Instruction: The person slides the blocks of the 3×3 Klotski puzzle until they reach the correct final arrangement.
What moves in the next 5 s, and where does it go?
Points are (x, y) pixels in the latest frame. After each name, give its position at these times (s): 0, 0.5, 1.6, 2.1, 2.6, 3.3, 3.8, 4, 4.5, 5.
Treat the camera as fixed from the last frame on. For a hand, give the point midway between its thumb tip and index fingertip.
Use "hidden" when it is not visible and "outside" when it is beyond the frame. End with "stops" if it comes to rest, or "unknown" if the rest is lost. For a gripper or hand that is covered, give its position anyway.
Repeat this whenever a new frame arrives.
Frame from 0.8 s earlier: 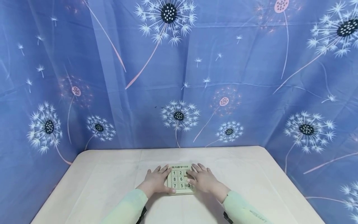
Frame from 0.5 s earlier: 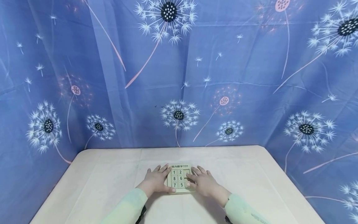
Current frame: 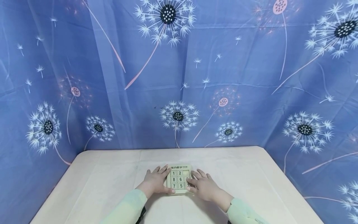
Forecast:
right hand: (189, 184) (189, 184) (187, 178) (184, 183) (184, 179) (184, 184) (190, 191) (190, 190) (185, 189) (190, 191)

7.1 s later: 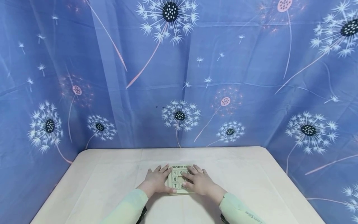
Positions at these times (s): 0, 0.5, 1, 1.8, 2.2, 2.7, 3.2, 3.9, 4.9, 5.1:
right hand: (184, 179) (185, 184) (191, 176) (185, 177) (191, 182) (190, 179) (191, 184) (184, 184) (180, 184) (184, 184)

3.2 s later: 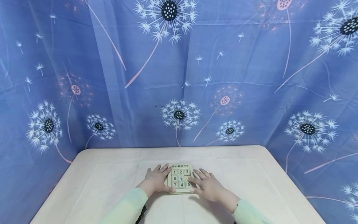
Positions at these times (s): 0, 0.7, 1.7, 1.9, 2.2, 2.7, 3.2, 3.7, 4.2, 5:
number 8 puzzle tile: (175, 179) (175, 179) (179, 178) stops
right hand: (191, 183) (183, 183) (179, 184) (184, 183) (183, 184) (180, 190) (178, 183) (183, 190) (185, 187) (188, 191)

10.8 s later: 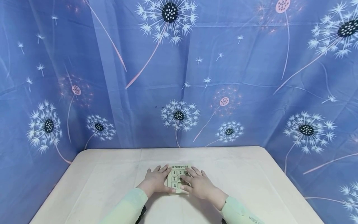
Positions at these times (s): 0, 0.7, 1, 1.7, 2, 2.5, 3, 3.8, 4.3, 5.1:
number 6 puzzle tile: hidden (185, 186) (181, 185) (181, 185) (181, 185) (181, 185) (181, 185) (181, 185) (181, 186) (175, 186)
right hand: (183, 182) (188, 191) (187, 184) (183, 183) (188, 184) (177, 184) (179, 190) (183, 188) (186, 192) (183, 187)

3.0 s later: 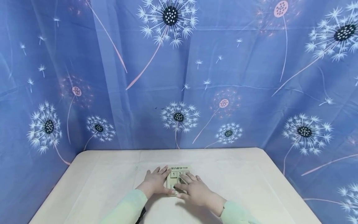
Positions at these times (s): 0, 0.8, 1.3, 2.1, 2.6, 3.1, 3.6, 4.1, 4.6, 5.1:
number 7 puzzle tile: (177, 180) (180, 180) (180, 180) (181, 182) (181, 187) (181, 187) (181, 187) (181, 187) (181, 187) (184, 186)
right hand: (178, 191) (183, 189) (186, 193) (183, 188) (187, 191) (190, 184) (185, 185) (190, 193) (189, 186) (177, 188)

